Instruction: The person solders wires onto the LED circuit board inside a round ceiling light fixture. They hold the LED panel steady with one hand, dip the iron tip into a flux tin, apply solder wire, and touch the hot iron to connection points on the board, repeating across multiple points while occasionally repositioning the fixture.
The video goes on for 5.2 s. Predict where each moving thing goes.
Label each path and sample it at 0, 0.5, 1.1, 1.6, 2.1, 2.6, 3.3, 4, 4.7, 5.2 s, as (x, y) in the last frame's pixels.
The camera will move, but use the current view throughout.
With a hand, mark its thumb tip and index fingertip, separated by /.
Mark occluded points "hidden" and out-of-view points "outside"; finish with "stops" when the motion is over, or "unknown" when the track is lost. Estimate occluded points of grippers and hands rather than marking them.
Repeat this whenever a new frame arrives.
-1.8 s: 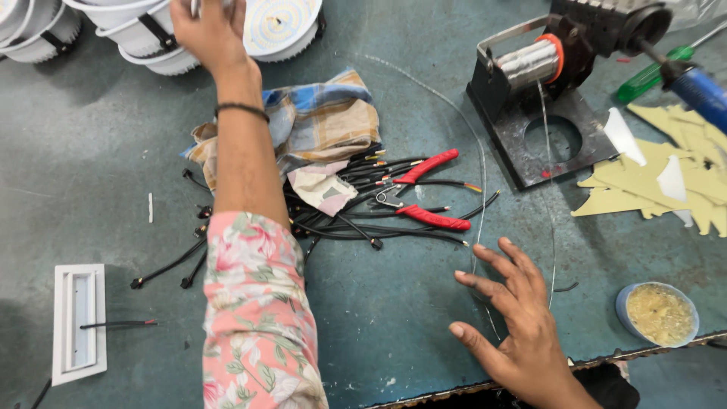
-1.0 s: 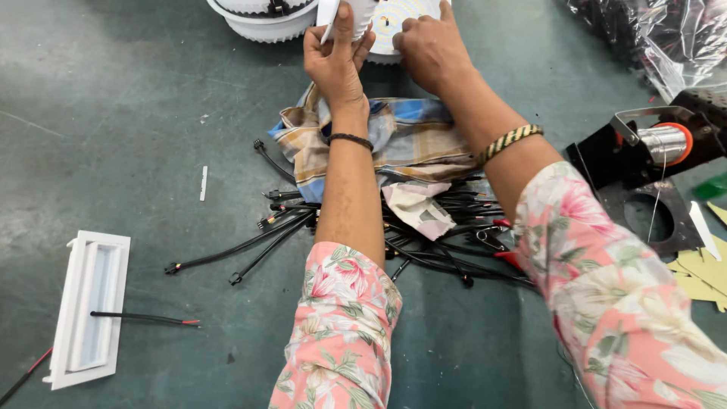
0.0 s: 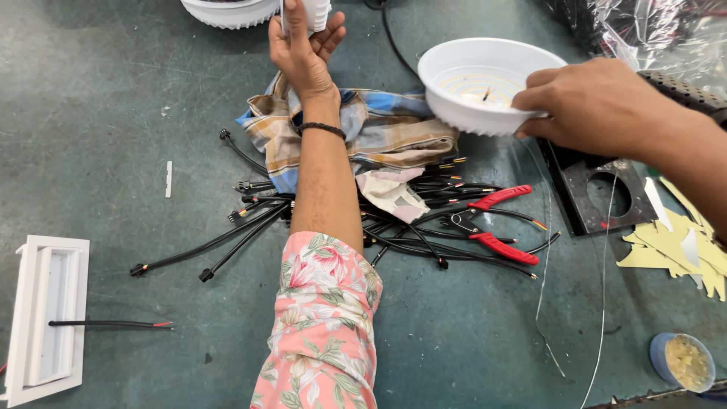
round white LED light fixture: (491, 85) (590, 188) (579, 102) (542, 289) (439, 404) (438, 374) outside stops
round white LED light fixture with black clip: (306, 11) (410, 13) (454, 110) (454, 110) hidden hidden hidden hidden hidden hidden
blue and beige checked cloth: (352, 132) (366, 150) (349, 156) (292, 174) stops
left hand: (289, 5)/(301, 13) (387, 28)/(349, 32) (396, 199)/(397, 156) (417, 247)/(400, 188) (312, 356)/(331, 357) outside outside outside (432, 403)/(434, 403) (439, 400)/(433, 398)
right hand: (521, 134)/(520, 114) (661, 290)/(646, 259) (571, 174)/(594, 164) (568, 405)/(555, 407) outside outside outside outside outside (473, 398)/(461, 384)

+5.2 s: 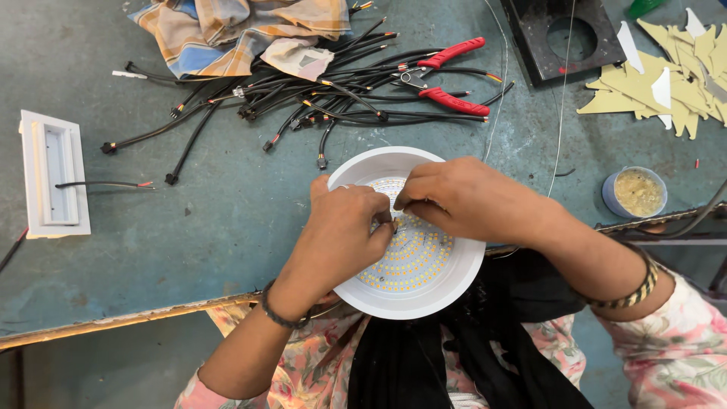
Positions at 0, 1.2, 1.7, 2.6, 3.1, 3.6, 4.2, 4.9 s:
round white LED light fixture: (400, 233) (400, 230) (399, 232) (399, 236) (401, 238) (400, 237) (402, 243) (384, 245)
left hand: (387, 225)/(382, 226) (383, 221)/(381, 221) (387, 218)/(395, 210) (399, 233)/(394, 228) (402, 233)/(396, 231) (397, 231)/(391, 226) (402, 237)/(399, 234) (382, 245)/(381, 238)
right hand: (413, 216)/(404, 208) (410, 228)/(403, 214) (420, 225)/(415, 218) (423, 233)/(413, 223) (434, 234)/(428, 222) (425, 228)/(421, 220) (578, 204)/(619, 177) (589, 212)/(721, 165)

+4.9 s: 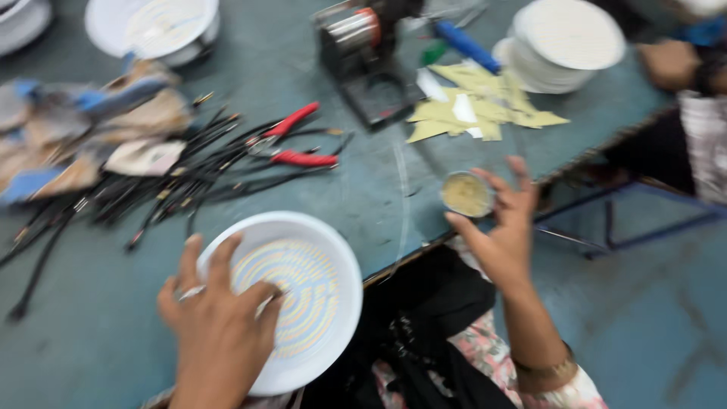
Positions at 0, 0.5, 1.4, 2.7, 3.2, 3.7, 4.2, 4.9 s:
round white LED light fixture: (278, 302) (298, 288) (299, 284) (293, 286) (289, 291) (294, 287) (289, 293) (277, 301)
small blue flux tin: (467, 194) (307, 279) (282, 291) (477, 173) (470, 173) stops
blue-handled soldering iron: (459, 41) (459, 41) (459, 41) hidden hidden hidden hidden (517, 51)
left hand: (278, 303)/(274, 296) (296, 292)/(290, 281) (293, 289)/(292, 276) (281, 294)/(277, 294) (277, 296)/(277, 293) (281, 295)/(278, 295) (279, 294)/(274, 292) (277, 294)/(275, 283)
right hand: (445, 215)/(510, 152) (344, 294)/(299, 231) (338, 306)/(306, 214) (473, 195)/(494, 163) (470, 200)/(481, 184) (470, 197)/(475, 186) (490, 168)/(505, 134) (497, 38)/(504, 17)

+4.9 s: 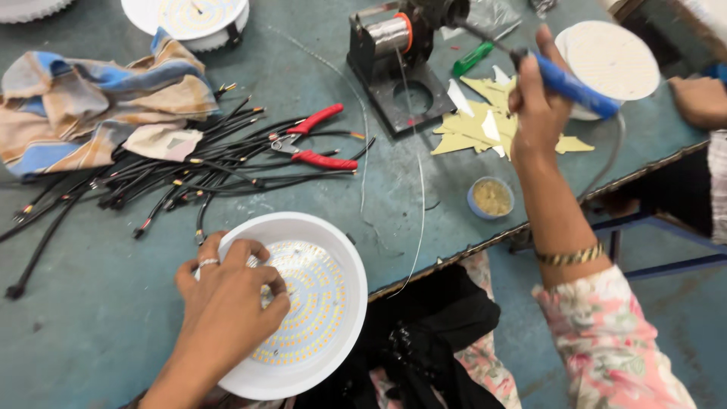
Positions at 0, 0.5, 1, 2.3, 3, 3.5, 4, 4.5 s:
round white LED light fixture: (278, 306) (280, 306) (285, 305) (303, 289) (300, 291) (301, 292) (298, 294) (293, 296)
blue-handled soldering iron: (557, 80) (577, 241) (560, 255) (533, 267) (409, 274) (393, 282) (399, 280) (377, 288)
left hand: (280, 299)/(279, 287) (281, 301)/(277, 290) (284, 300)/(280, 291) (293, 289)/(287, 284) (289, 289)/(286, 286) (286, 291)/(284, 287) stops
right hand: (531, 61)/(540, 40) (590, 224)/(569, 228) (556, 239)/(544, 248) (527, 252)/(524, 256) (372, 279)/(383, 269) (355, 290)/(365, 277) (357, 287)/(368, 273) (343, 297)/(349, 284)

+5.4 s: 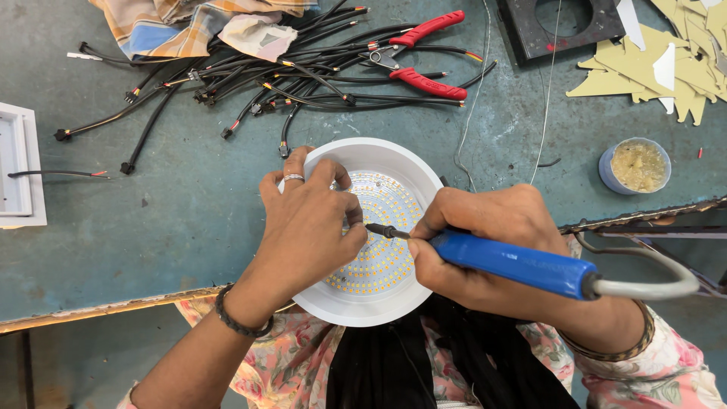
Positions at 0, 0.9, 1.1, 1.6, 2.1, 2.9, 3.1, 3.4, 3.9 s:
blue-handled soldering iron: (483, 254) (544, 224) (492, 248) (463, 240) (458, 236) (453, 232) (452, 231) (442, 231) (397, 232)
left hand: (355, 232)/(349, 226) (346, 224)/(351, 214) (327, 221)/(345, 206) (342, 240)/(353, 225) (349, 234)/(351, 232) (345, 211)/(348, 206) (339, 223)/(352, 215) (349, 227)/(351, 222) (355, 216)/(361, 209)
right hand: (417, 247)/(427, 235) (512, 234)/(515, 192) (460, 253)/(463, 211) (425, 230)/(438, 210) (421, 225)/(432, 208) (418, 219)/(426, 202) (414, 221)/(428, 201) (401, 232)/(409, 196) (388, 228)/(356, 203)

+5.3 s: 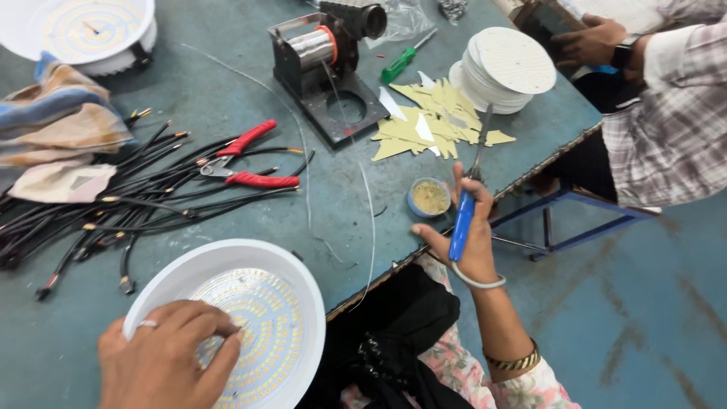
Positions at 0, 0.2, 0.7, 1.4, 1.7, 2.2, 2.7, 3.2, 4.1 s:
round white LED light fixture: (225, 335) (244, 334) (258, 313) (265, 306) (265, 306) (263, 308) (258, 314) stops
small blue flux tin: (428, 198) (429, 194) (260, 306) (255, 312) (261, 306) (381, 233) (430, 215) (430, 215) (429, 199)
blue-handled soldering iron: (465, 212) (469, 200) (329, 280) (326, 267) (330, 267) (455, 212) (489, 216) (486, 220) (471, 203)
left hand: (237, 336)/(230, 328) (240, 336)/(234, 329) (256, 316)/(248, 314) (254, 310)/(251, 303) (255, 309)/(251, 305) (250, 314)/(242, 316) (248, 318)/(241, 320) (249, 316)/(244, 318) (246, 321)/(241, 323)
right hand: (417, 229)/(465, 183) (415, 213)/(468, 163) (316, 318)/(285, 265) (309, 326)/(286, 253) (311, 322)/(289, 251) (400, 253)/(432, 193) (433, 238)/(453, 190) (430, 237)/(453, 181) (422, 221)/(463, 185)

